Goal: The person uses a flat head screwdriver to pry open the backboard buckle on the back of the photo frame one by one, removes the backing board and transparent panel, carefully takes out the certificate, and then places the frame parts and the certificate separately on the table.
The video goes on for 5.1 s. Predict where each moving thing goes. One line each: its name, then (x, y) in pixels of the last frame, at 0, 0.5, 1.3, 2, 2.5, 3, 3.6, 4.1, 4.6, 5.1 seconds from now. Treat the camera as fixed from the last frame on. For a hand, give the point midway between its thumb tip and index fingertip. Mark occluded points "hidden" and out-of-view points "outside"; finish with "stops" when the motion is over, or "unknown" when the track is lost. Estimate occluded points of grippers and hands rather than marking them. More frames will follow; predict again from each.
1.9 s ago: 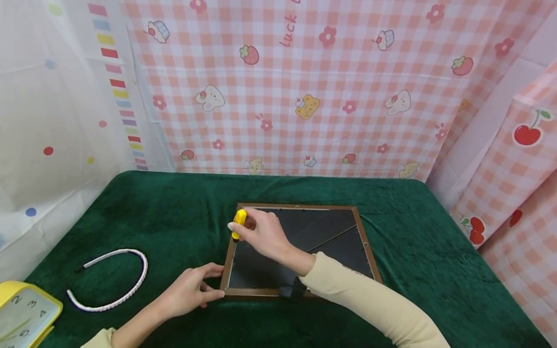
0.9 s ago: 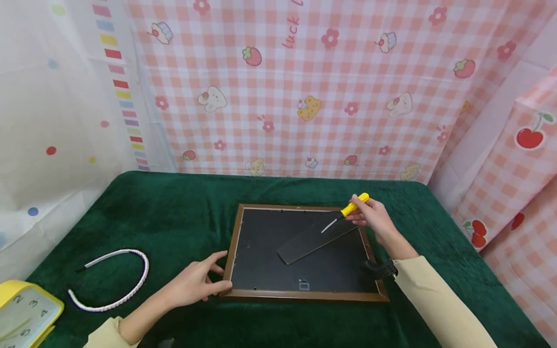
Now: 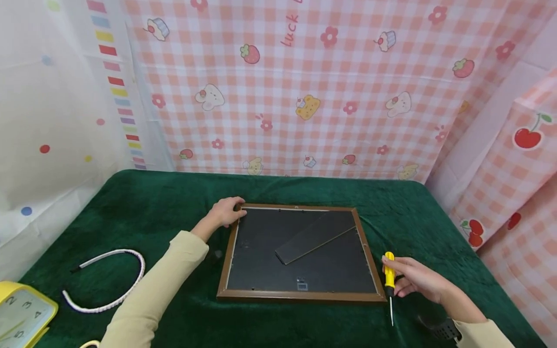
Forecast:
yellow-handled screwdriver: (390, 282) (391, 293) (387, 252) (375, 235) (354, 214) (336, 205) (346, 209) (360, 197) (325, 206) (296, 226)
wooden photo frame with black backing: (299, 248) (300, 249) (295, 254) (296, 260) (304, 261) (303, 261) (308, 258) stops
left hand: (246, 205) (245, 205) (228, 234) (232, 263) (239, 295) (250, 293) (256, 272) (256, 272) (259, 292) unknown
right hand: (377, 261) (378, 270) (377, 236) (368, 216) (344, 201) (323, 193) (333, 195) (351, 182) (327, 194) (302, 215)

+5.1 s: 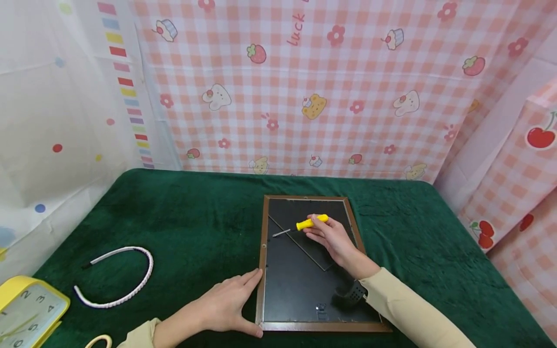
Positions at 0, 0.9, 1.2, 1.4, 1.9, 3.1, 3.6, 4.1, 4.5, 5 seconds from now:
yellow-handled screwdriver: (302, 225) (298, 231) (297, 232) (297, 232) (296, 232) (263, 217) (282, 217) (305, 225) (302, 247) (299, 256)
right hand: (308, 215) (304, 221) (302, 223) (302, 223) (300, 222) (258, 208) (279, 207) (305, 215) (307, 235) (306, 244)

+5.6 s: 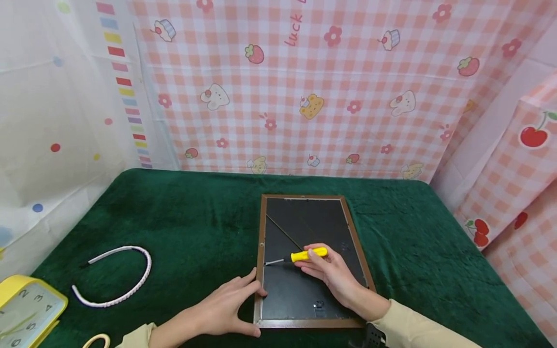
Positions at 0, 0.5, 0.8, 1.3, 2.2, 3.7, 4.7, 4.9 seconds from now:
yellow-handled screwdriver: (297, 257) (291, 249) (287, 244) (284, 245) (270, 239) (313, 203) (388, 285) (389, 298)
left hand: (264, 309) (265, 310) (265, 309) (265, 312) (264, 312) (265, 304) (267, 198) (268, 197)
right hand: (303, 246) (293, 237) (288, 232) (283, 237) (265, 234) (313, 194) (382, 265) (384, 277)

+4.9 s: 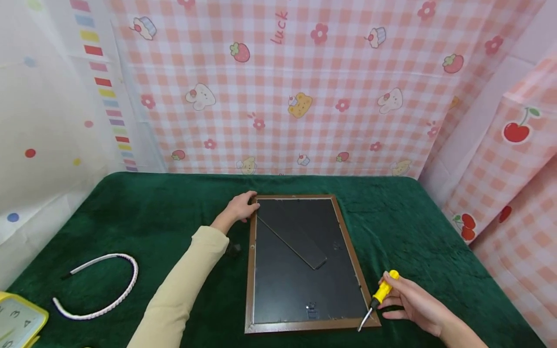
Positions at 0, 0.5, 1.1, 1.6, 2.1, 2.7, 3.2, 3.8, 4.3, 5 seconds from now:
yellow-handled screwdriver: (379, 296) (383, 299) (383, 307) (386, 300) (391, 259) (374, 224) (359, 218) (359, 220) (360, 221) (306, 218)
wooden photo frame with black backing: (304, 256) (304, 256) (303, 256) (301, 256) (295, 254) (289, 265) (288, 272) (287, 278) stops
left hand: (258, 198) (258, 198) (258, 198) (253, 199) (226, 222) (213, 271) (208, 306) (205, 316) (205, 317) (207, 296)
right hand: (375, 275) (377, 276) (375, 282) (378, 273) (383, 238) (364, 208) (349, 202) (348, 204) (350, 204) (311, 204)

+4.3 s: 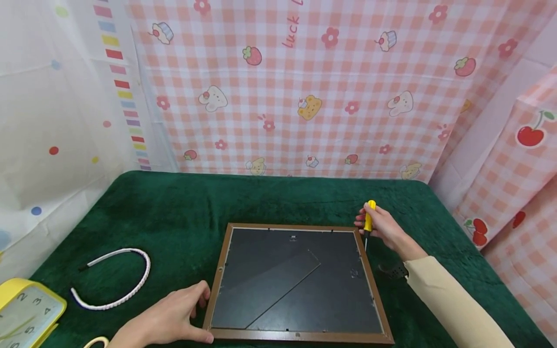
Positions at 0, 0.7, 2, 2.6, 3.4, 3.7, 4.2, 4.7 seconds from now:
yellow-handled screwdriver: (368, 223) (315, 218) (259, 258) (254, 257) (239, 246) (237, 244) (224, 242) (221, 241)
left hand: (215, 312) (217, 292) (220, 283) stops
right hand: (358, 205) (320, 205) (268, 249) (260, 248) (237, 241) (234, 238) (219, 238) (218, 238)

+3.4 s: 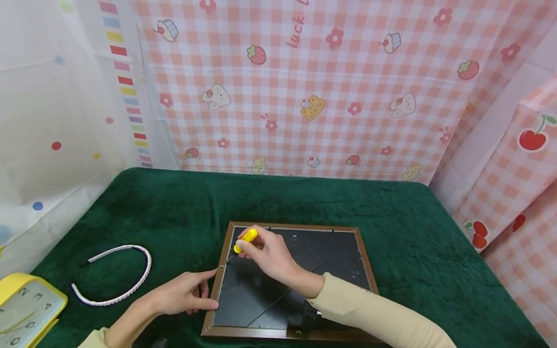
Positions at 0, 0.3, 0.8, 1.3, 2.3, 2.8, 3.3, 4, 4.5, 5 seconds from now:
yellow-handled screwdriver: (241, 245) (240, 242) (227, 240) (225, 239) (245, 241) (295, 221) (369, 230) (434, 267) (438, 276) (439, 279)
right hand: (240, 239) (236, 237) (222, 237) (220, 236) (243, 239) (293, 217) (373, 216) (439, 256) (441, 266) (434, 265)

